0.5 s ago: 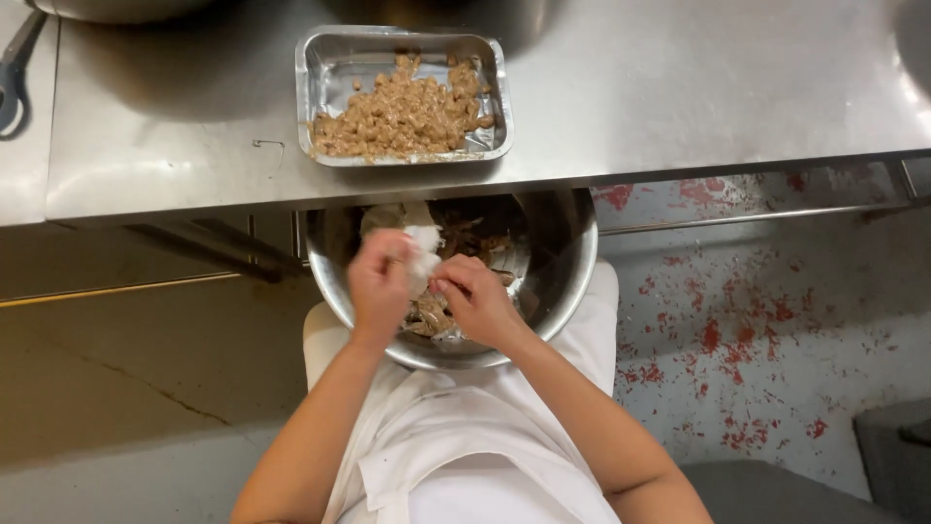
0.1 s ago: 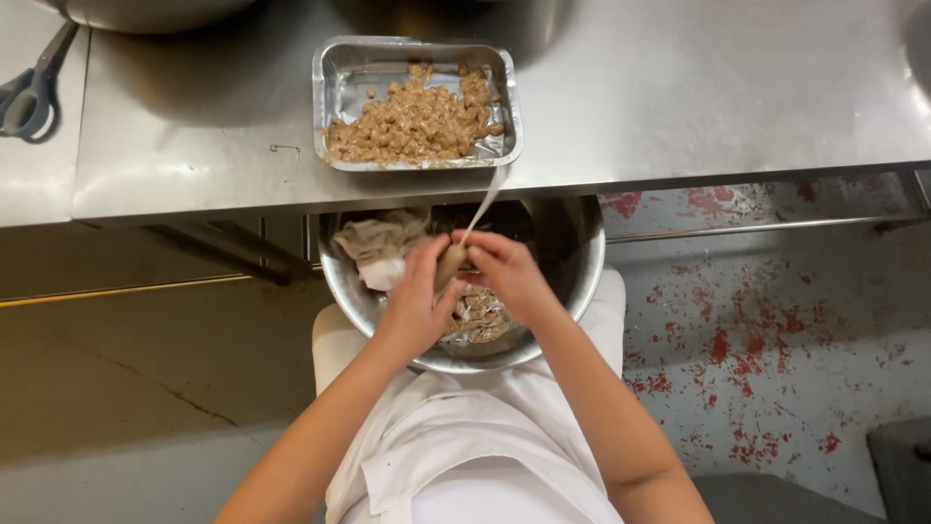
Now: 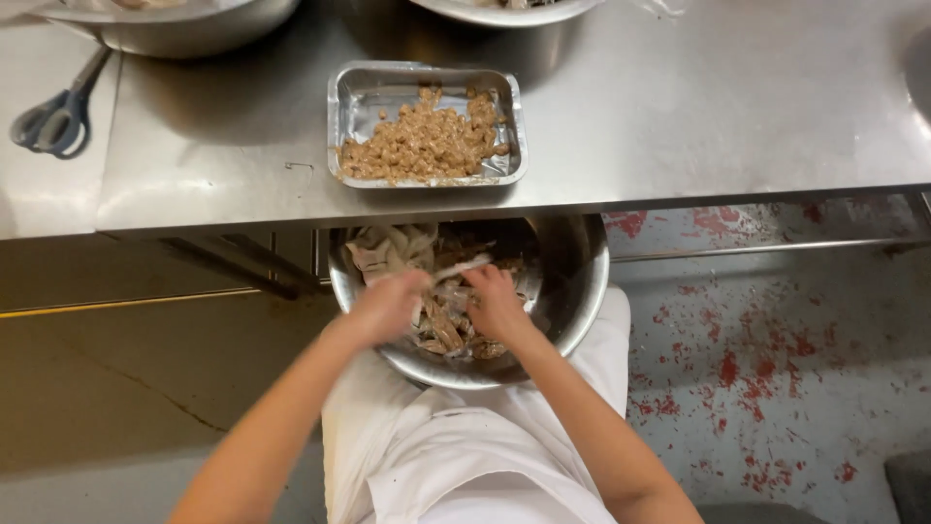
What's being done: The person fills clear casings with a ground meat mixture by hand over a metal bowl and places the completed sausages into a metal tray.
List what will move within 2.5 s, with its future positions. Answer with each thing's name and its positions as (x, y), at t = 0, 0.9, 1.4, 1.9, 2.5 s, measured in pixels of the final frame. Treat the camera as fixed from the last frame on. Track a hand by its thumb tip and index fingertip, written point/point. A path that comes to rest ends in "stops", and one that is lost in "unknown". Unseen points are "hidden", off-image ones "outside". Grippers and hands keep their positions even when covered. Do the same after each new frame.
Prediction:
meat-filled clear sausage casing: (449, 274) (478, 334) (488, 316) (534, 315) (483, 286)
left hand: (426, 293)/(427, 279) (445, 238)/(457, 266) (477, 301)/(500, 285) (507, 308)/(506, 299) (507, 314)/(497, 270)
right hand: (469, 309)/(461, 276) (481, 309)/(476, 321) (483, 308)/(478, 326) (572, 333)/(561, 350) (513, 305)/(513, 311)

